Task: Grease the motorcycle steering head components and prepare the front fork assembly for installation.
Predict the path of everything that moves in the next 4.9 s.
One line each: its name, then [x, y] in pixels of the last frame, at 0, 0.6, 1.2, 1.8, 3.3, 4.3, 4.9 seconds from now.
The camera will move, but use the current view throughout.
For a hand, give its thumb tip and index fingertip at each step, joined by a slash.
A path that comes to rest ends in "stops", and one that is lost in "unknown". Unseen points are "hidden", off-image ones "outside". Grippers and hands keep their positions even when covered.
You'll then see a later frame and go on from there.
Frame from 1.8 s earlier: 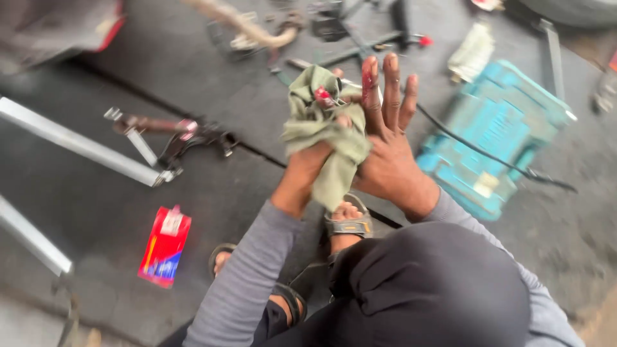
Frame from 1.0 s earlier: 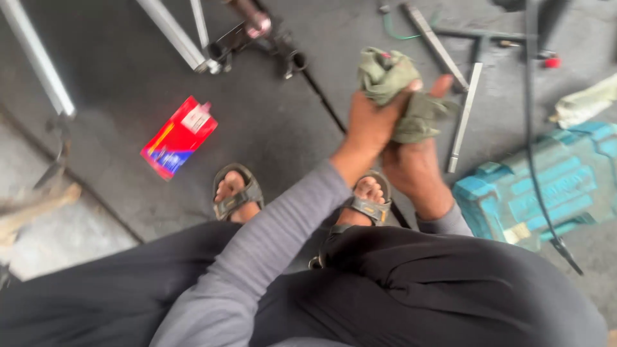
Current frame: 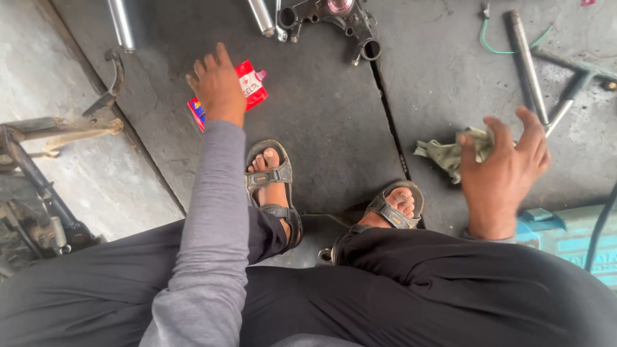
red and blue grease pouch: [241, 92] [352, 108] [360, 117] [324, 124] [256, 90] stops
steering stem with lower triple clamp: [335, 14] [335, 14] [335, 14] [335, 14] [360, 13] [352, 33] [357, 30]
left hand: [236, 79]/[224, 48] [363, 104]/[357, 92] [378, 98]/[374, 87] [346, 95]/[338, 94] [354, 10]/outside outside [344, 27]/[316, 15]
right hand: [459, 139]/[480, 125] [366, 103]/[375, 93] [382, 104]/[395, 80] [349, 103]/[357, 69] [375, 83]/[402, 13] [366, 49]/[365, 17] [354, 88]/[362, 38]

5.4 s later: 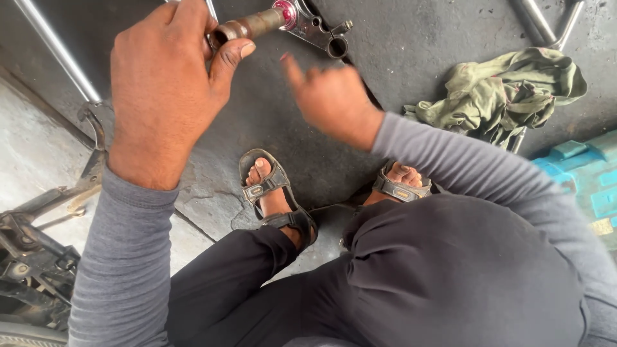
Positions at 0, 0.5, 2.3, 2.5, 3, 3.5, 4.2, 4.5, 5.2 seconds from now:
olive green rag: [501, 96] [501, 96] [501, 96] [501, 96] [501, 96] [501, 96] [489, 107] [398, 74] [382, 72]
steering stem with lower triple clamp: [282, 17] [288, 9] hidden hidden hidden hidden [338, 29] [276, 36] [276, 36]
left hand: [245, 46]/[205, 31] [217, 9]/outside unknown
right hand: [308, 80]/[289, 47] [294, 60]/outside [352, 76]/[319, 52] [334, 81]/[317, 26] [291, 77]/[291, 9] [264, 83]/[314, 13] [495, 109]/[514, 80] [414, 119]/[440, 52] [401, 113]/[420, 93]

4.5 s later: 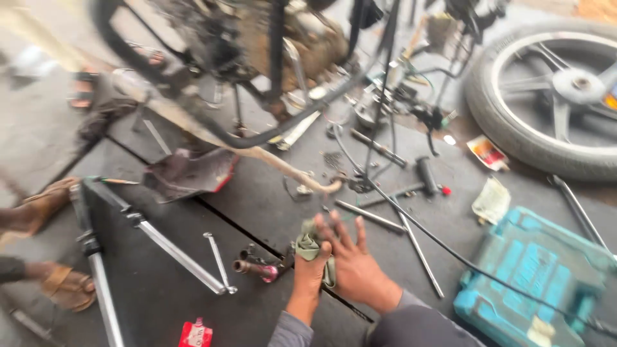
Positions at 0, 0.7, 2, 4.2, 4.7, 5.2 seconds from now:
olive green rag: [312, 249] [302, 256] [380, 261] [349, 279] [343, 250] [350, 248]
round metal bearing race: hidden hidden [390, 277] hidden hidden [355, 244]
left hand: [327, 248]/[325, 224] [293, 222]/[310, 228] [372, 282]/[385, 276] [326, 246]/[337, 242] [358, 235]/[360, 228] [336, 239]/[339, 227]
right hand: [331, 266]/[315, 233] [327, 268]/[324, 253] [394, 251]/[387, 257] unknown

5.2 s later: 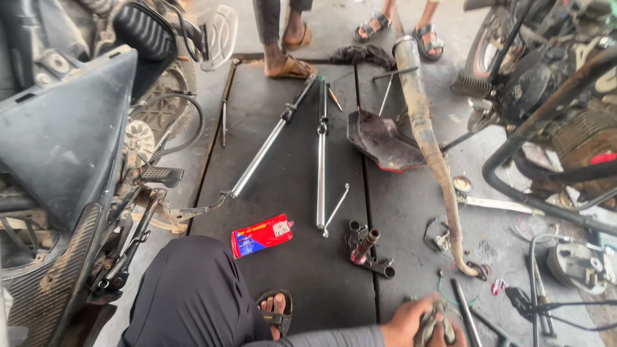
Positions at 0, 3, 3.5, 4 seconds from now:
olive green rag: [434, 323] [410, 305] [409, 304] [446, 334]
left hand: [430, 303]/[438, 299] [442, 307]/[457, 311] [446, 309]/[459, 316] [440, 304]/[451, 313]

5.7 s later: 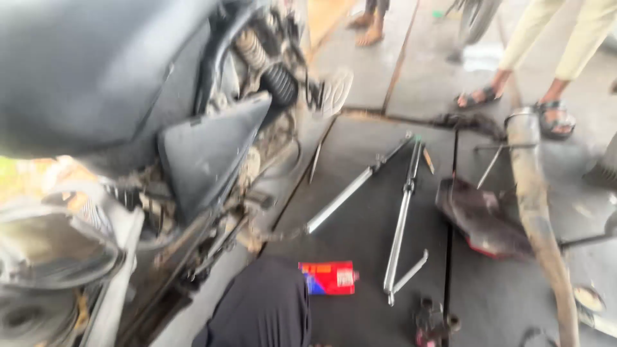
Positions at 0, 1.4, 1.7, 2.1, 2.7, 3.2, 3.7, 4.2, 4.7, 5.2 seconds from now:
steering stem with lower triple clamp: [432, 325] [432, 325] [432, 325] [432, 325] [434, 328] [436, 326] [489, 273] hidden hidden hidden

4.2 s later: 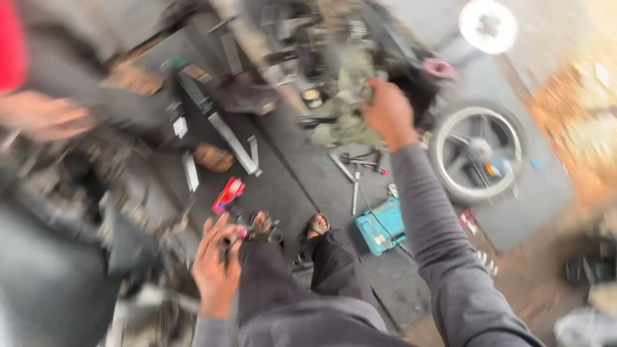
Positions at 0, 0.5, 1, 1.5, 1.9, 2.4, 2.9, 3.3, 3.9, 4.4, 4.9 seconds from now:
olive green rag: [349, 101] [349, 88] stops
steering stem with lower triple clamp: [247, 233] [226, 222] [213, 221] [225, 220] [263, 191] [289, 203] [286, 201] [301, 189] [384, 215] [398, 214] [386, 186]
round metal bearing race: hidden [196, 143] [203, 97] [210, 47] [446, 62] [438, 75] [438, 76] [446, 73] stops
left hand: [233, 238]/[230, 231] [213, 243]/[204, 228] [212, 235]/[202, 224] [224, 226]/[213, 217] [263, 194]/[253, 183] [298, 209]/[290, 197] [293, 208]/[285, 197] [321, 194]/[321, 177] [420, 209]/[455, 201] [407, 171]/[402, 159] [382, 159]/[378, 162]
right hand: [366, 101]/[375, 88] [181, 164]/[164, 141] [68, 43]/[41, 8] [214, 51]/[203, 23] [447, 62]/[453, 51] [444, 75]/[444, 63] [439, 73]/[448, 66] [425, 108]/[422, 102] [399, 219]/[378, 211] [422, 208]/[415, 201] [410, 181]/[407, 178]

